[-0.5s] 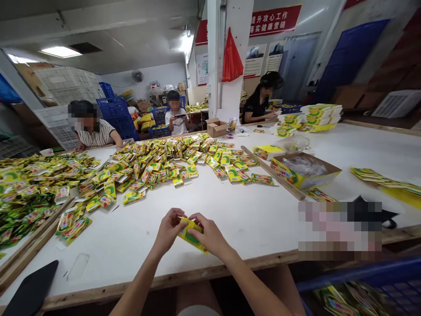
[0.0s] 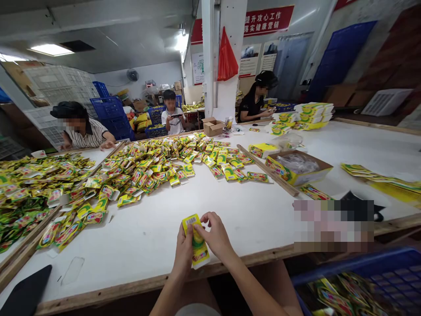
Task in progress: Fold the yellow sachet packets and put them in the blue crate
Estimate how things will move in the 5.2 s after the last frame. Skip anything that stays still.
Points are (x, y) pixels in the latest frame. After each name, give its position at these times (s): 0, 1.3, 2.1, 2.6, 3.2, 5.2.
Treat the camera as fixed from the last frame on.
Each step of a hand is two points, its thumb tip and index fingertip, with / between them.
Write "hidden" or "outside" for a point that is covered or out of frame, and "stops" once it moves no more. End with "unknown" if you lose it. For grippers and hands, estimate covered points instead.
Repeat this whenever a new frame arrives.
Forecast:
yellow sachet packet: (196, 241) (194, 236) (196, 240) (210, 237) (207, 244) hidden
left hand: (190, 221)/(194, 221) (188, 218)/(194, 222) (191, 219)/(202, 223) (201, 229)/(191, 216) (203, 235)/(203, 230) (194, 196)/(193, 188)
right hand: (198, 224)/(202, 223) (199, 226)/(198, 211) (212, 238)/(194, 231) (211, 231)/(211, 226) (208, 227)/(206, 228) unknown

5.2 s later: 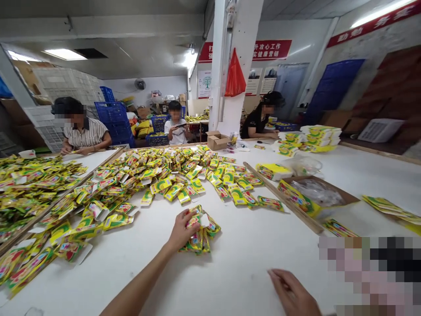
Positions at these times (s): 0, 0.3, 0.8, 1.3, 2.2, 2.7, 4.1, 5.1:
yellow sachet packet: (196, 221) (211, 248) (222, 314) outside hidden hidden hidden hidden
yellow sachet packet: hidden hidden (215, 252) (215, 252) (212, 251) (226, 296) outside hidden
yellow sachet packet: hidden hidden (208, 268) (208, 268) (208, 268) (208, 268) (208, 268) (200, 252)
yellow sachet packet: (205, 241) (230, 265) (244, 288) stops
yellow sachet packet: (195, 212) (205, 222) stops
yellow sachet packet: (212, 226) (223, 230) stops
left hand: (197, 224)/(195, 212) (210, 242)/(204, 232) (219, 296)/(219, 292) (214, 292)/(214, 285) (216, 256)/(202, 236) (218, 296)/(207, 269) (210, 288)/(209, 280) (201, 250)/(188, 233)

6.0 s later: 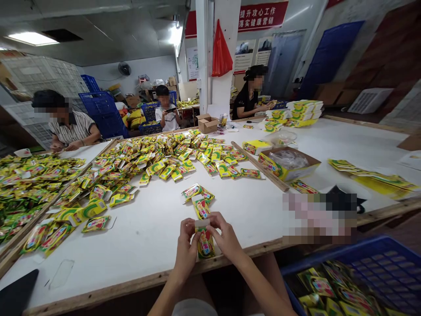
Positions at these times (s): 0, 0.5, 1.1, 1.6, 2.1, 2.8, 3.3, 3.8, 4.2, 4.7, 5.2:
yellow sachet packet: (205, 243) (205, 242) (298, 257) hidden hidden hidden hidden hidden hidden hidden hidden
yellow sachet packet: (201, 209) (201, 209) (202, 209) (212, 241) (205, 241) (207, 242) hidden hidden hidden hidden hidden
yellow sachet packet: (192, 191) (192, 191) (192, 191) (192, 191) (192, 191) (192, 191) (191, 192) (198, 243) stops
left hand: (200, 230)/(199, 223) (200, 227)/(200, 227) (201, 211)/(192, 202) (205, 232)/(202, 219) (200, 231)/(199, 223) (202, 234)/(204, 232) (187, 200)/(186, 198) (189, 226)/(192, 229) (193, 232)/(198, 231) (192, 228)/(194, 226) (193, 224)/(193, 223)
right hand: (208, 225)/(206, 222) (205, 224)/(203, 227) (286, 237)/(286, 235) (216, 230)/(214, 221) (207, 225)/(204, 222) (209, 231)/(206, 231) (286, 242)/(284, 240) (206, 230)/(206, 221) (201, 230)/(198, 228) (197, 226)/(196, 225) (195, 223)/(197, 225)

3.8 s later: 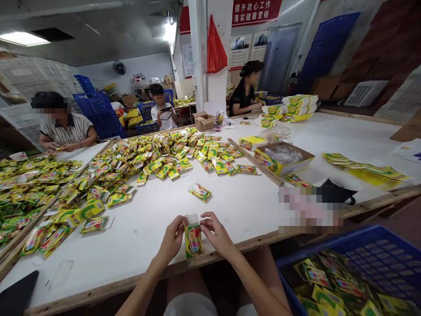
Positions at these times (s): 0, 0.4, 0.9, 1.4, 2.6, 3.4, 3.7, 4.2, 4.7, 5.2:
yellow sachet packet: (193, 240) (192, 241) (191, 240) (191, 240) (193, 243) (194, 244) (193, 233) (182, 238) (185, 245) (185, 242)
left hand: (185, 223)/(188, 226) (189, 229)/(194, 228) (188, 225)/(190, 223) (188, 221)/(190, 221) (191, 235)/(195, 231) (191, 237)/(194, 232) (182, 239)/(181, 225) (190, 239)/(189, 227) (195, 246)/(191, 227) (195, 246)/(191, 227)
right hand: (202, 227)/(202, 218) (197, 227)/(194, 225) (193, 223)/(192, 223) (191, 220)/(193, 222) (199, 231)/(196, 232) (198, 234)/(197, 234) (207, 244)/(200, 249) (200, 222)/(198, 217) (192, 219)/(193, 224) (192, 215)/(194, 221)

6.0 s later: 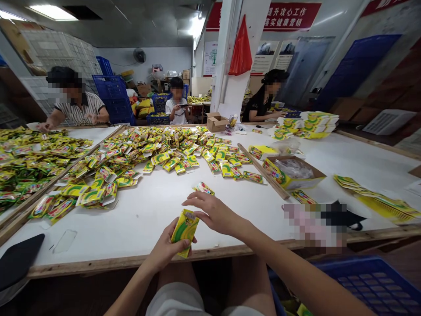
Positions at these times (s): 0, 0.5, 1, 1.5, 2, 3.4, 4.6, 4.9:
yellow sachet packet: (184, 233) (186, 249) (188, 258) (187, 262) (188, 264) (196, 237) (201, 232) (202, 231)
left hand: (192, 240)/(192, 225) (185, 259)/(196, 242) (183, 271)/(201, 251) (181, 274)/(199, 257) (181, 276)/(199, 261) (200, 243)/(201, 227) (206, 233)/(200, 220) (206, 232)/(199, 219)
right hand: (196, 212)/(185, 207) (198, 229)/(198, 226) (204, 242)/(204, 236) (205, 249)/(204, 242) (209, 257)/(209, 250) (203, 229)/(201, 207) (206, 223)/(204, 211) (205, 227)/(205, 211)

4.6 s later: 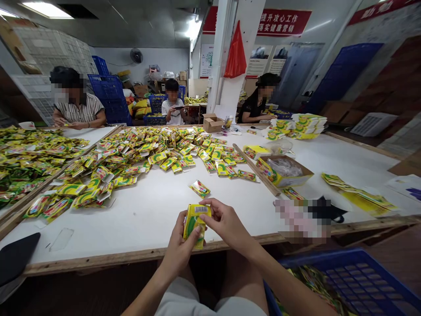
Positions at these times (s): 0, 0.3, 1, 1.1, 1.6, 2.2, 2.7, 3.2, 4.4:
left hand: (201, 225)/(195, 214) (200, 225)/(194, 213) (200, 228)/(194, 214) (200, 227)/(195, 214) (191, 220)/(193, 211) (191, 219)/(194, 211) (196, 218)/(198, 215) stops

